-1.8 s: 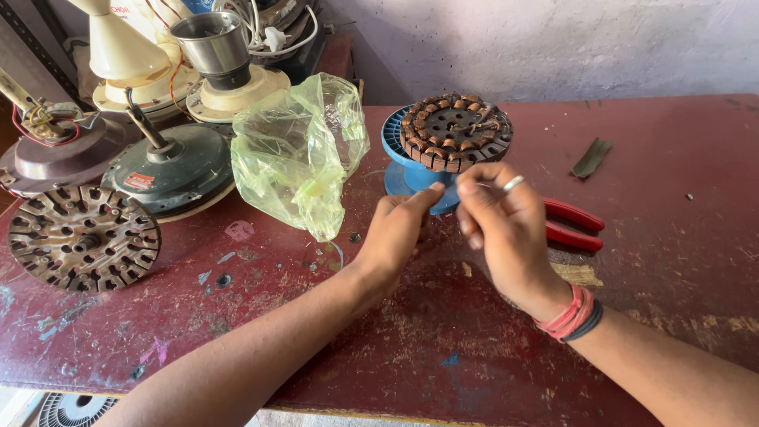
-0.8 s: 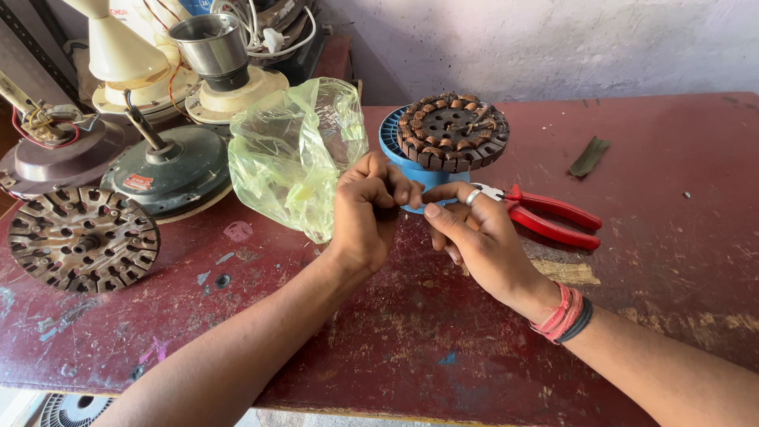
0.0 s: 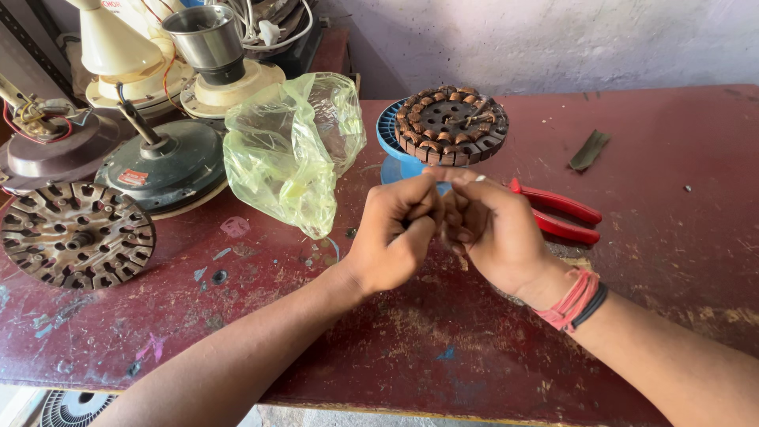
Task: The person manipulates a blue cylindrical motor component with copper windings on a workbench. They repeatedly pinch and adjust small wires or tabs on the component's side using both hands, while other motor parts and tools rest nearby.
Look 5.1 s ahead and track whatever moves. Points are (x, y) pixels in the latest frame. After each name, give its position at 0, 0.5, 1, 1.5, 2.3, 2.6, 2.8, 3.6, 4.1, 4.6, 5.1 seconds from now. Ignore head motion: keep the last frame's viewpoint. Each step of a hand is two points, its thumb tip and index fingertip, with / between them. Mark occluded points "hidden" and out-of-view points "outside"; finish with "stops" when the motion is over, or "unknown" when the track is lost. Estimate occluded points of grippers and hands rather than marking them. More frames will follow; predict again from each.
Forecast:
thin copper wire: (436, 180) (432, 186) (444, 191) (459, 198) (439, 201) (447, 194) (448, 194) (458, 194) (456, 199) (429, 202) (431, 198)
left hand: (415, 218)/(410, 220) (417, 211)/(408, 212) (431, 189)/(438, 205) (452, 201)/(455, 219) (455, 246)/(437, 256) (437, 195)/(428, 210) (438, 188)/(431, 204) (441, 200)/(438, 204) (445, 210)/(431, 216) (429, 179)/(442, 179) (406, 187)/(425, 196)
right hand: (465, 184)/(436, 181) (457, 178)/(441, 190) (460, 187)/(454, 192) (495, 175)/(464, 168) (437, 199)/(429, 195) (462, 192)/(455, 207) (458, 195)/(456, 211) (488, 176)/(476, 180) (468, 188)/(462, 178) (425, 234)/(422, 243) (444, 199)/(435, 206)

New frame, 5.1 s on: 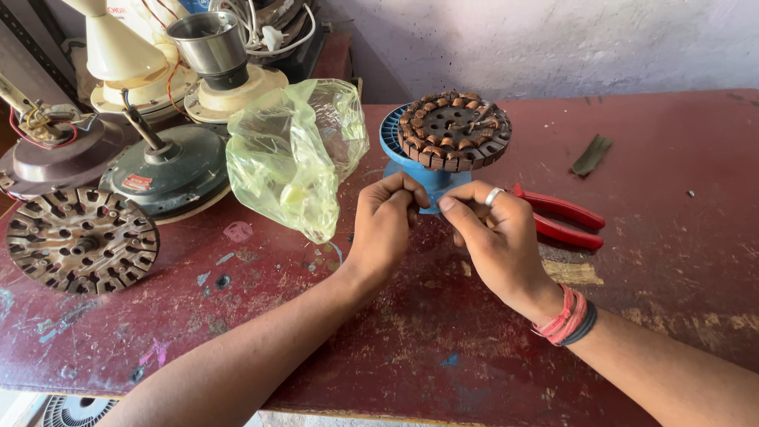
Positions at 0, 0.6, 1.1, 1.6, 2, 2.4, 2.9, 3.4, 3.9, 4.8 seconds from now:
thin copper wire: (434, 203) (460, 202) (427, 201) hidden hidden hidden hidden hidden hidden (468, 192)
left hand: (408, 192)/(428, 201) (441, 235)/(456, 241) (422, 196)/(438, 202) (429, 189)/(438, 197) (417, 207)/(423, 195) (423, 188)/(437, 206) (415, 212)/(433, 217) (413, 180)/(425, 199) (405, 176)/(416, 182) (464, 192)/(444, 247)
right hand: (447, 204)/(438, 210) (467, 186)/(460, 187) (439, 212)/(427, 198) (418, 258)/(423, 249) (422, 253)/(407, 236) (415, 274)/(409, 246) (425, 254)/(420, 241) (413, 267)/(400, 233) (452, 197)/(449, 175) (481, 188)/(473, 199)

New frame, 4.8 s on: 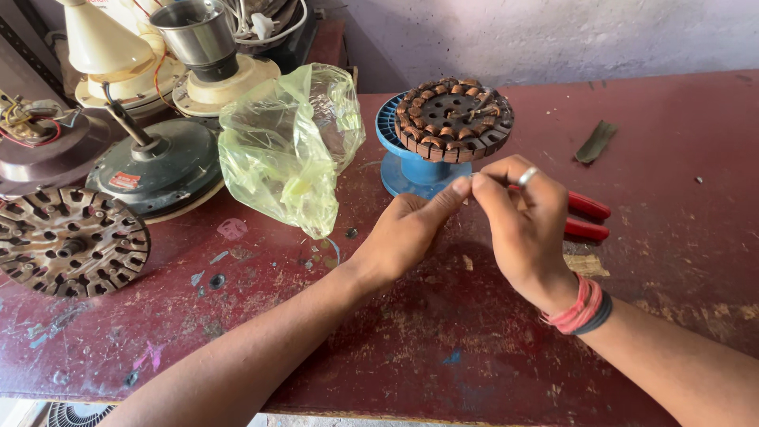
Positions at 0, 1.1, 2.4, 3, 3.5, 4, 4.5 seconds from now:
thin copper wire: (468, 183) (439, 188) hidden (458, 194) (469, 187) (468, 181) (437, 196)
left hand: (464, 182)/(444, 240) (432, 177)/(445, 195) (447, 221)/(454, 219) (442, 222)/(449, 233) (459, 187)/(435, 232) (450, 181)/(429, 226) (436, 172)/(447, 200)
right hand: (481, 178)/(473, 190) (473, 178)/(466, 167) (451, 193)/(455, 195) (479, 174)/(462, 177) (502, 159)/(488, 153) (500, 167)/(494, 164) (444, 217)/(430, 207)

